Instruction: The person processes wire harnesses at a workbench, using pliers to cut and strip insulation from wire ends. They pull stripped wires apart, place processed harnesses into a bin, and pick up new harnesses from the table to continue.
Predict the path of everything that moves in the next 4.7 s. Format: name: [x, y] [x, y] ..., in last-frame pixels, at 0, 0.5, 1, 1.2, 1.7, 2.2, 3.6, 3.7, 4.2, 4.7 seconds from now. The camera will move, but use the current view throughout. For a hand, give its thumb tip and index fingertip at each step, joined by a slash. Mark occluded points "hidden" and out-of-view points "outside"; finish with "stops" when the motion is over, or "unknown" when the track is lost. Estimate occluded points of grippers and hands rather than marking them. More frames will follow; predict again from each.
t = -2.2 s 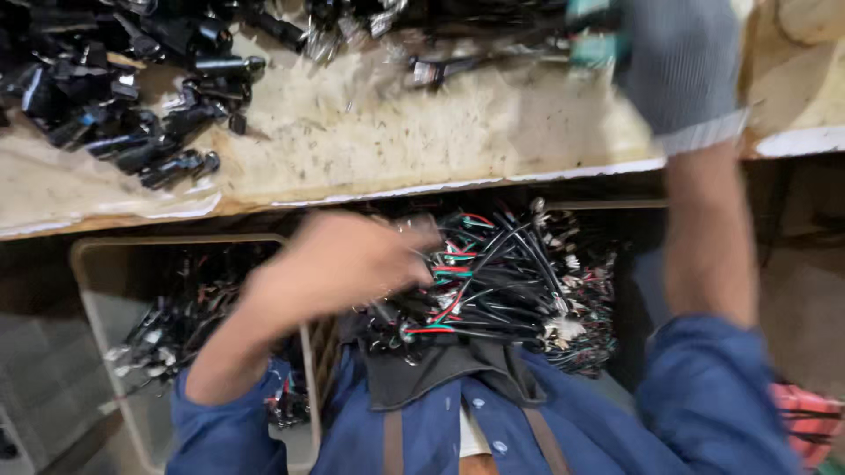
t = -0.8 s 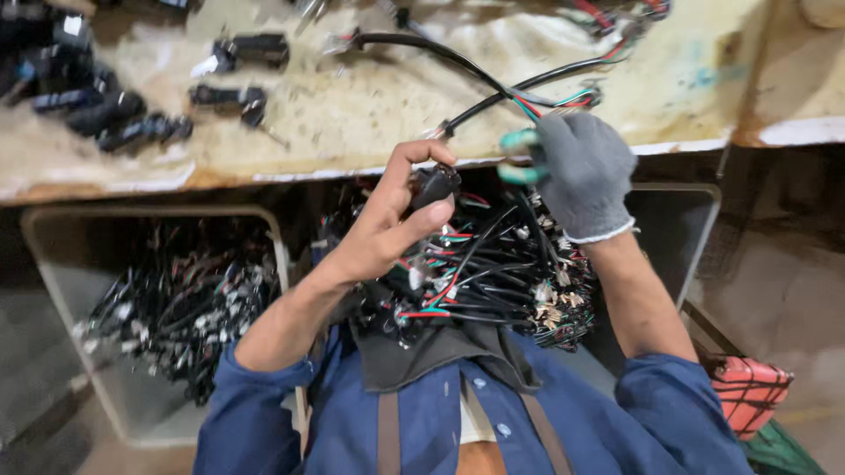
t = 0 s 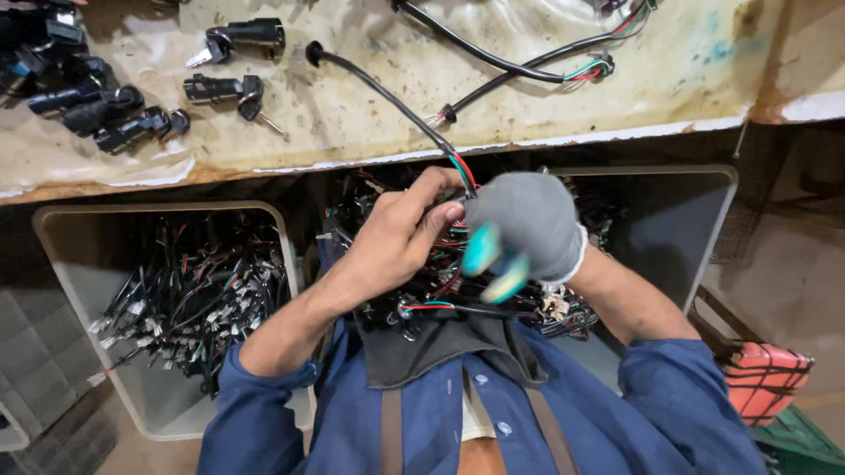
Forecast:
teal-handled pliers: [494, 253] [674, 194] [579, 106] [580, 125] [552, 122] [548, 82] [587, 181] [590, 220] [535, 271] [562, 254]
black wire harness: [403, 108] [409, 124] hidden hidden hidden hidden hidden hidden hidden hidden
black wire harness: [488, 58] [488, 58] [474, 74] [467, 77] [455, 66] [449, 58] [469, 172] [479, 159] [513, 227] [516, 258]
black key switch: [442, 205] [455, 222] hidden hidden hidden hidden hidden hidden hidden hidden
black key switch: [247, 36] [247, 36] [258, 24] [290, 114] [431, 191] [448, 199] [443, 198] [429, 193] [453, 197] [453, 204]
left hand: [457, 207]/[462, 179] [477, 240]/[485, 200] [266, 46]/outside [360, 130]/[303, 86] [451, 208]/[453, 172] [460, 216]/[463, 179] [458, 204]/[468, 183] [437, 195]/[450, 173] [465, 207]/[477, 176] [466, 209]/[478, 186]
right hand: [469, 221]/[474, 203] [605, 172]/[569, 196] [591, 116]/[579, 87] [561, 120]/[570, 88] [555, 133]/[565, 96] [535, 99]/[566, 77] [533, 146]/[538, 140] [534, 165]/[541, 157] [485, 211]/[490, 195] [505, 227]/[485, 206]

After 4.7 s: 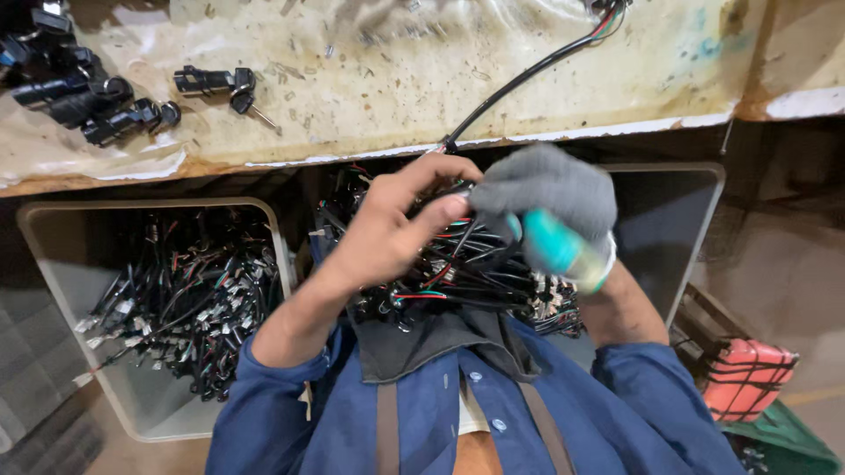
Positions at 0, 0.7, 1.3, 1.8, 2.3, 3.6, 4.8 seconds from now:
teal-handled pliers: [554, 244] [769, 191] [592, 208] [597, 100] [520, 112] [532, 117] [534, 86]
black wire harness: [508, 251] [481, 269] [469, 193] [470, 322] [482, 316] hidden hidden
black wire harness: [531, 70] [531, 70] [531, 70] [531, 70] [531, 70] [508, 82] hidden
black wire harness: hidden hidden hidden hidden [449, 59] [542, 300] hidden
black key switch: [446, 195] [426, 211] [350, 192] [387, 316] hidden hidden hidden
black key switch: [211, 82] [211, 82] [211, 82] [211, 82] [240, 73] [404, 215] hidden
black key switch: hidden hidden hidden hidden hidden [91, 107] [302, 68]
left hand: [459, 201]/[471, 178] [439, 224]/[449, 190] [395, 209]/[376, 159] [403, 295]/[409, 283] [236, 96]/[207, 72] [430, 248]/[475, 198] [303, 108]/[287, 70]
right hand: [498, 218]/[479, 197] [565, 173]/[554, 165] [530, 197]/[505, 174] [580, 100]/[578, 82] [529, 123]/[543, 102] [512, 111]/[515, 91] [526, 105]/[558, 85]

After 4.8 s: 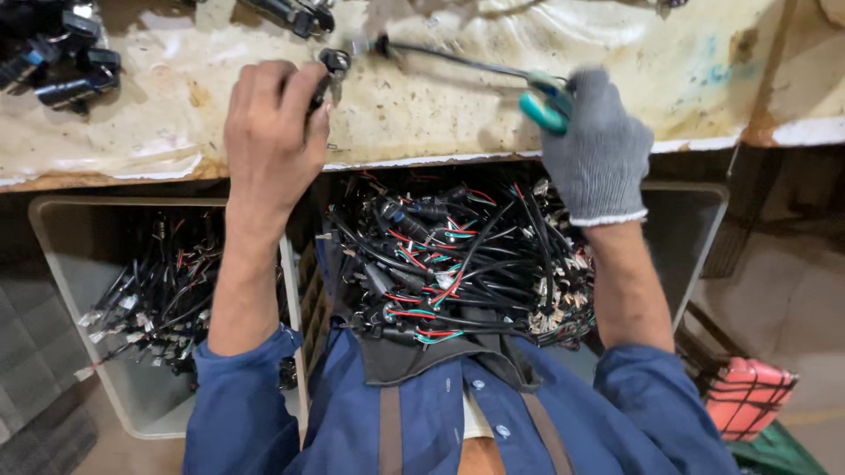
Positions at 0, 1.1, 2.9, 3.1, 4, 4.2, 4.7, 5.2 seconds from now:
teal-handled pliers: [548, 103] [512, 214] [455, 52] outside [499, 130] [503, 166] [509, 161] [521, 263]
black wire harness: [469, 61] [378, 163] hidden hidden hidden hidden hidden hidden
black wire harness: hidden hidden hidden hidden hidden [419, 91] [440, 71] [443, 93]
bundle of black wire harnesses: hidden hidden [528, 28] outside [498, 42] stops
black key switch: [323, 77] [443, 211] hidden hidden hidden hidden hidden hidden
black key switch: hidden hidden hidden hidden [384, 165] [456, 203] [418, 187] [441, 208]
left hand: [321, 115]/[309, 77] [456, 223]/[454, 183] [221, 62]/outside [266, 72]/[201, 7] [378, 173]/[390, 135] [467, 216]/[472, 209] [428, 207]/[445, 173] [452, 216]/[462, 188]
right hand: [539, 120]/[572, 103] [501, 209]/[510, 217] [495, 51]/outside outside unknown

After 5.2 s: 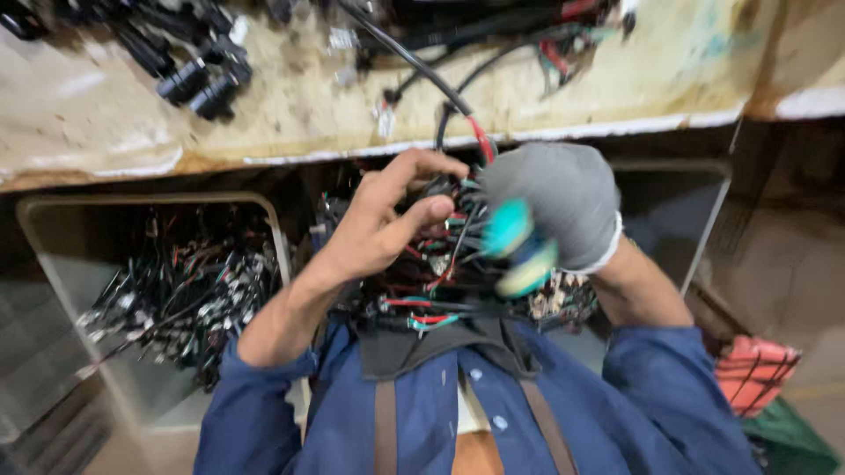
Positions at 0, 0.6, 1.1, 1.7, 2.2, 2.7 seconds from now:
teal-handled pliers: [515, 245] [665, 240] [591, 21] [494, 124] [496, 141] [465, 250]
black wire harness: [429, 73] [375, 181] [474, 273] hidden hidden hidden
black wire harness: hidden hidden hidden [393, 94] [417, 64] [420, 74]
black key switch: [433, 193] [445, 230] [394, 267] hidden hidden hidden
black key switch: hidden hidden outside outside [406, 178] [424, 191]
left hand: [444, 200]/[453, 171] [454, 232]/[461, 196] [422, 279]/[434, 231] [257, 31]/outside [408, 190]/[421, 161] [443, 197]/[450, 166]
right hand: [479, 188]/[474, 174] [526, 201]/[527, 189] [619, 12]/outside [509, 125]/[522, 101] [508, 129]/[504, 105] [461, 219]/[455, 200]

